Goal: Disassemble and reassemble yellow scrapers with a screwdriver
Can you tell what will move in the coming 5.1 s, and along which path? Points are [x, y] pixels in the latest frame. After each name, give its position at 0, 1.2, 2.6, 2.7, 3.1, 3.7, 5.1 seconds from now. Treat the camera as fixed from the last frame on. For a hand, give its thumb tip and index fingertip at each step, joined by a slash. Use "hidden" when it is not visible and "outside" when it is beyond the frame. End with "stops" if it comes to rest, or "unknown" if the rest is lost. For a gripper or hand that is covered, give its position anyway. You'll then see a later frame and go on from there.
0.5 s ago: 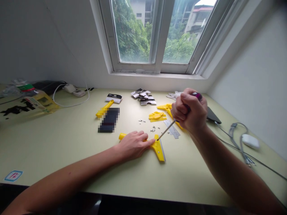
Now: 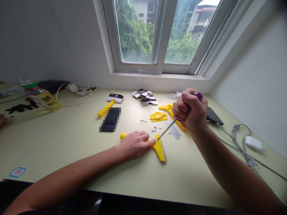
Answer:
purple-handled screwdriver: [180, 116] [177, 114] [179, 114] [178, 114] [175, 111] [174, 117] [169, 110]
left hand: [150, 147]/[156, 142] [151, 147]/[156, 141] [150, 146]/[156, 142] [150, 146]/[156, 142] [151, 147]/[155, 141] [165, 139]/[167, 138] [162, 138]/[164, 138]
right hand: [181, 94]/[190, 104] [176, 102]/[181, 95] [171, 99]/[183, 97] [174, 102]/[177, 100] [174, 101]/[167, 92] [169, 98]/[167, 94] [171, 103]/[165, 92]

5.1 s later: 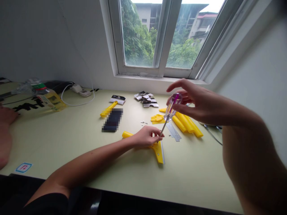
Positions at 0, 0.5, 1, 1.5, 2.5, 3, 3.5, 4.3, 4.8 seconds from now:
purple-handled screwdriver: [170, 113] [178, 113] [176, 117] [169, 118] [170, 118] [168, 118] [176, 132] [170, 132] [167, 131]
steel scraper blade: [163, 152] [162, 152] [159, 148] stops
left hand: [163, 140]/[165, 140] [154, 133]/[161, 134] [148, 146]/[152, 141] stops
right hand: [172, 106]/[167, 96] [186, 102]/[176, 94] [176, 100]/[170, 98] [171, 100]/[166, 99] [173, 100]/[173, 101] [170, 100]/[167, 99] [184, 122]/[178, 123] [171, 121]/[170, 118] [175, 126]/[178, 128]

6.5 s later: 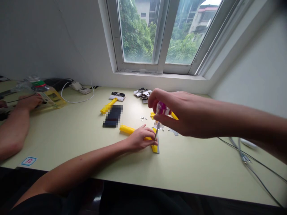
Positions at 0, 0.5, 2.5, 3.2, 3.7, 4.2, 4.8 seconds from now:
purple-handled screwdriver: [160, 117] [163, 121] hidden [179, 102] [204, 93] [222, 91] [207, 102]
left hand: [158, 143]/[156, 144] [158, 145]/[155, 144] [141, 139]/[143, 137] [150, 135]/[153, 128] [159, 128]/[157, 128] [158, 123]/[156, 125] [143, 140]/[145, 137]
right hand: [157, 117]/[153, 108] [163, 120]/[161, 115] unknown

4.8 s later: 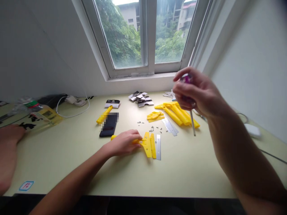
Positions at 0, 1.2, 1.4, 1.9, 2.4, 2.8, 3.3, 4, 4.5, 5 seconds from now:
purple-handled screwdriver: [189, 100] [161, 113] [161, 113] [167, 107] [167, 104] [172, 101] [186, 95] hidden hidden [232, 81]
yellow scraper body: [136, 142] [139, 143] [139, 143] [138, 143] [131, 144] [131, 143] [131, 143] [161, 116] [185, 113] [181, 110]
left hand: [140, 145]/[142, 142] [144, 146]/[146, 143] [144, 147]/[147, 143] [142, 147]/[144, 144] [143, 137]/[143, 131] [157, 128]/[156, 130] [148, 129]/[146, 129] [166, 110]/[160, 114] [191, 107]/[190, 103] [168, 106]/[164, 110]
right hand: [175, 90]/[176, 85] [161, 88]/[169, 99] [160, 88]/[170, 98] [166, 83]/[176, 93] [167, 82]/[175, 91] [172, 79]/[179, 89] [189, 69]/[194, 82] unknown

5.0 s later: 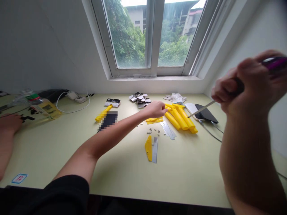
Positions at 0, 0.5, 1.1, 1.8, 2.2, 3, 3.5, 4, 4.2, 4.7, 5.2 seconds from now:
purple-handled screwdriver: [231, 91] [182, 105] [179, 108] [185, 105] [188, 104] [190, 104] [192, 102] [196, 101] stops
yellow clamp plate: [148, 148] [147, 152] [147, 154] [145, 117] [150, 118] stops
steel scraper blade: [155, 150] [155, 150] [155, 150] [155, 150] [155, 150] [169, 166] [172, 170] [170, 140] [169, 132] [170, 132] [168, 132]
left hand: [167, 110]/[163, 114] [145, 153]/[151, 148] [146, 152]/[150, 155] [146, 113]/[149, 112] [154, 114]/[155, 115] [167, 204]/[164, 183] [167, 180]/[166, 178] [178, 136]/[171, 133] [170, 125]/[170, 128] [167, 135]/[169, 135] [164, 133]/[163, 137]
right hand: [235, 61]/[244, 79] [168, 96]/[176, 100] [162, 104]/[171, 104] [168, 99]/[177, 101] [172, 95]/[180, 100] [173, 95]/[181, 99] [175, 93]/[183, 98] [175, 96]/[188, 98] [176, 95]/[188, 97] [177, 95]/[188, 98] [179, 92]/[188, 98]

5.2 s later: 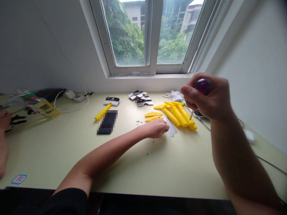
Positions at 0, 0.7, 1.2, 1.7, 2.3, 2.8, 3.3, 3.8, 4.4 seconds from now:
purple-handled screwdriver: [199, 98] [196, 98] [193, 99] [192, 99] [195, 98] [192, 99] [158, 106] [162, 101] [173, 112]
yellow scraper with cardboard sleeve: [106, 109] [106, 109] [106, 109] [106, 109] [106, 109] [106, 108] [108, 106] [139, 127] [137, 125]
left hand: [164, 130]/[164, 134] [152, 132]/[155, 133] [139, 129]/[139, 134] [144, 169]/[154, 156] [139, 134]/[143, 120] [111, 107]/[106, 106] [114, 104]/[111, 104] [150, 122]/[145, 118] [143, 110]/[143, 116]
right hand: [181, 88]/[190, 94] [177, 91]/[187, 94] [176, 91]/[186, 96] [176, 92]/[184, 96] [177, 91]/[186, 96] [174, 95]/[183, 98] [150, 111]/[154, 110] [155, 107]/[160, 108] [155, 102]/[157, 103]

